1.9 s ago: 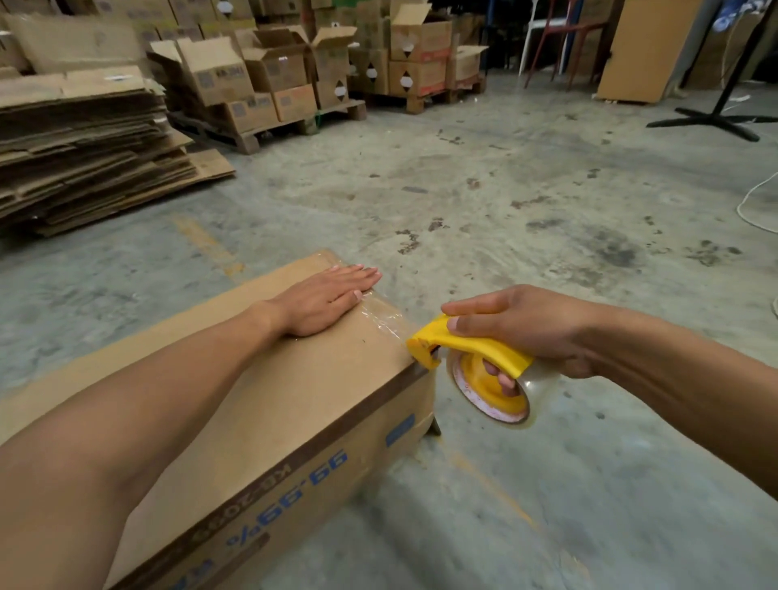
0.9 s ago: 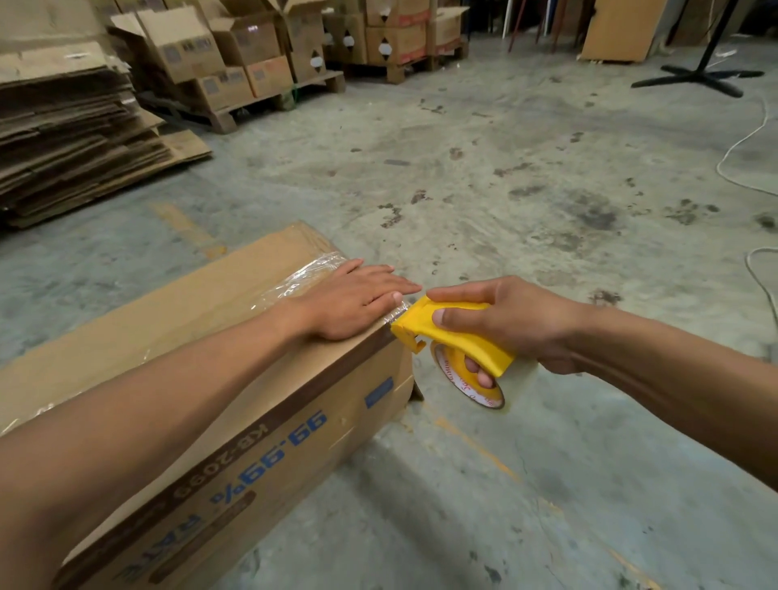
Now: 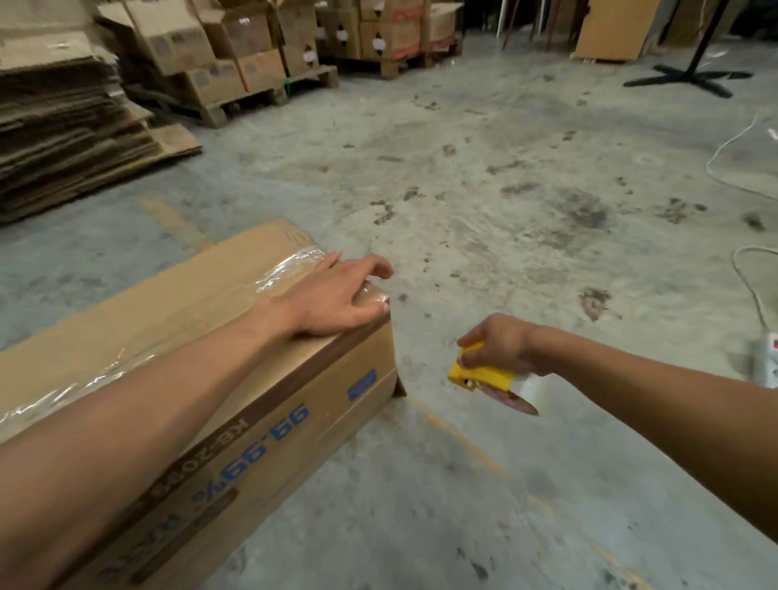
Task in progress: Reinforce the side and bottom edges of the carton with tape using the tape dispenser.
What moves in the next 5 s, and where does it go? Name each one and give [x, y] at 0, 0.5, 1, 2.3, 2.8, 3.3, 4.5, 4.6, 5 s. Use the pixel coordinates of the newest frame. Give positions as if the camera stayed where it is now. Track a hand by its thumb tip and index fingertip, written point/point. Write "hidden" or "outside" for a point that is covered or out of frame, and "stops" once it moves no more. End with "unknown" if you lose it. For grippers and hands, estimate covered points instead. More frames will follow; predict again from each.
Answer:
yellow tape dispenser: [492, 382] [481, 375] [461, 350] [428, 306] [240, 200] [133, 296] [229, 263] [236, 263] [249, 281]
left hand: [386, 301]/[390, 272] [390, 298]/[391, 302] [330, 250]/[334, 252] [302, 221]/[291, 209] [123, 324]/[103, 294] [66, 393]/[56, 361] [259, 307]/[235, 280] [243, 300]/[237, 284] [123, 232]/[183, 281]
right hand: [456, 359]/[457, 341] [447, 353]/[451, 337] [432, 328]/[436, 313] [413, 280]/[416, 265] [208, 188]/[214, 144] [92, 264]/[109, 229] [184, 218]/[184, 198] [198, 217]/[195, 199] [228, 241]/[198, 221]

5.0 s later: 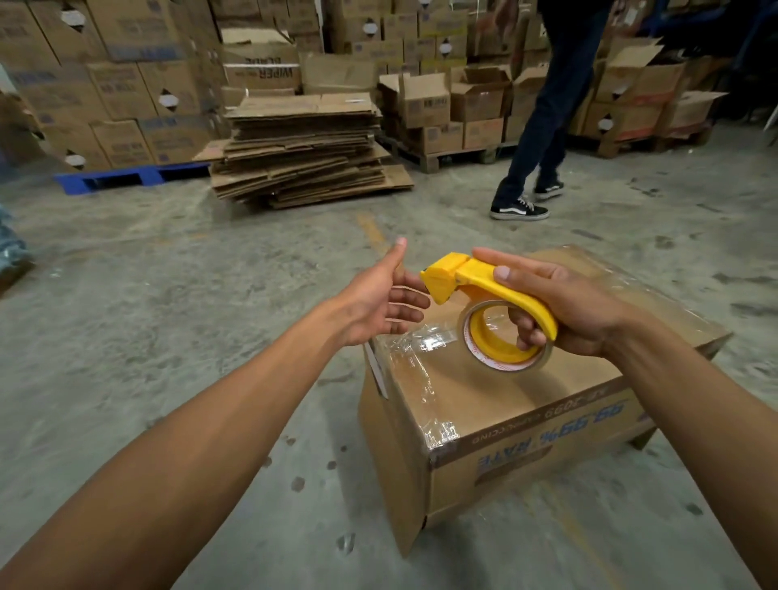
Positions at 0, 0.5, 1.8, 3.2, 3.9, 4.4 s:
yellow tape dispenser: [494, 311] [530, 311] [408, 333] [410, 349] [442, 401] [453, 429]
left hand: [406, 244]/[427, 292] [460, 282]/[471, 315] [361, 262]/[363, 266] [360, 257]/[360, 244] [394, 302]/[403, 284] [431, 346]/[454, 324]
right hand: [497, 275]/[470, 252] [546, 269]/[504, 249] [385, 289]/[393, 273] [387, 311]/[396, 294] [414, 353]/[412, 332] [430, 374]/[430, 352]

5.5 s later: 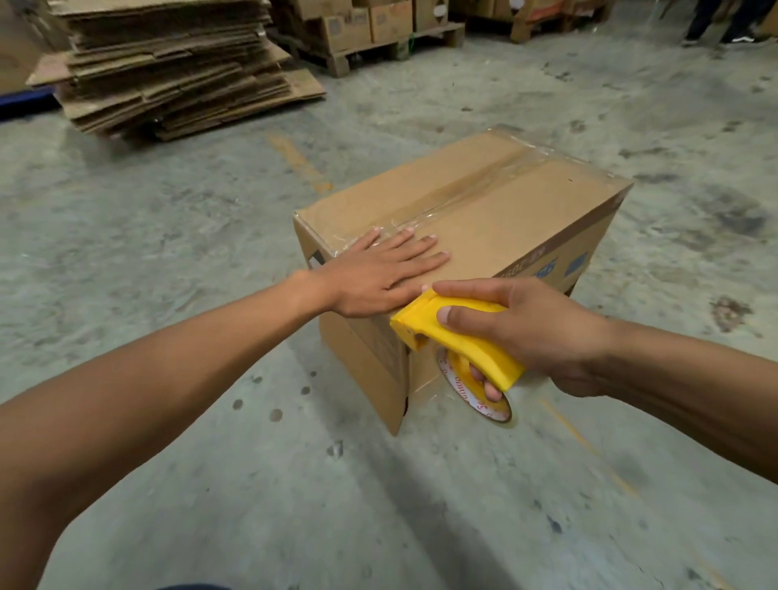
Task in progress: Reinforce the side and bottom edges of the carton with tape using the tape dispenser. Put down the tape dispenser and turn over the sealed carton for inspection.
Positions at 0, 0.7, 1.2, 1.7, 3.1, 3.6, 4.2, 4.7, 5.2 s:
yellow tape dispenser: [462, 353] [469, 381] [490, 448] [491, 440] [417, 421] stops
brown carton with blue print: [452, 255] [452, 255] [452, 255] [452, 255] [452, 255] [452, 255] [369, 252] [288, 239] [304, 279]
left hand: [425, 282]/[448, 250] [427, 285]/[448, 247] [452, 330]/[463, 269] [423, 248]/[375, 212] [364, 214]/[299, 212] [351, 218]/[302, 216] [221, 208]/[190, 204] [162, 276]/[100, 251] [195, 367]/[136, 358]
right hand: [436, 311]/[425, 278] [441, 329]/[432, 305] [458, 413]/[452, 401] [449, 418]/[444, 402] [463, 451]/[441, 447] [513, 160]/[519, 147] [440, 150]/[463, 146] [380, 234]/[414, 162] [412, 275]/[423, 265]

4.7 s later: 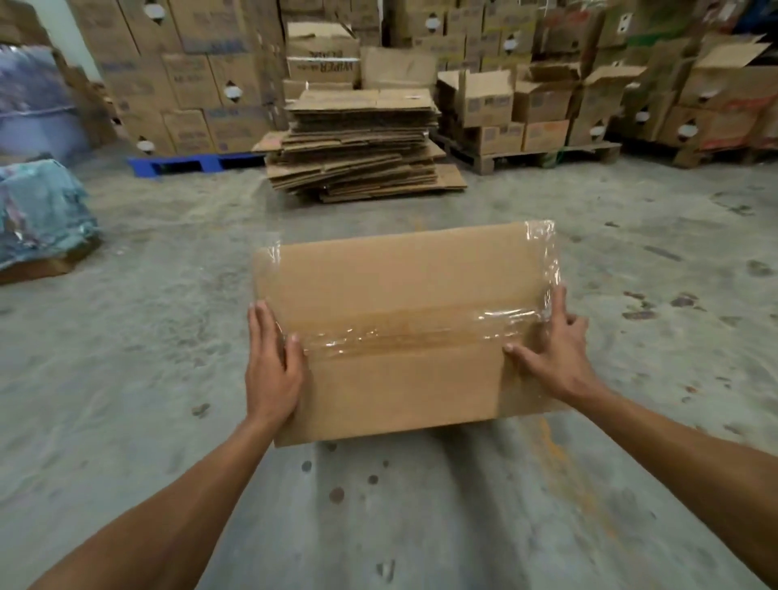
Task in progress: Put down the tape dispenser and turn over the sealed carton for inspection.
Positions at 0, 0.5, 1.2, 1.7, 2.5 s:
brown carton with blue print: [411, 331] [412, 370] [413, 367] [407, 311] [399, 363]
left hand: [294, 333]/[259, 299] [289, 424]/[246, 397] [303, 321]/[284, 320] [292, 335]/[256, 309] [297, 457]/[269, 432]
right hand: [502, 347]/[559, 284] [530, 404]/[541, 392] [516, 288]/[524, 291] [521, 317]/[547, 280] [503, 433]/[520, 389]

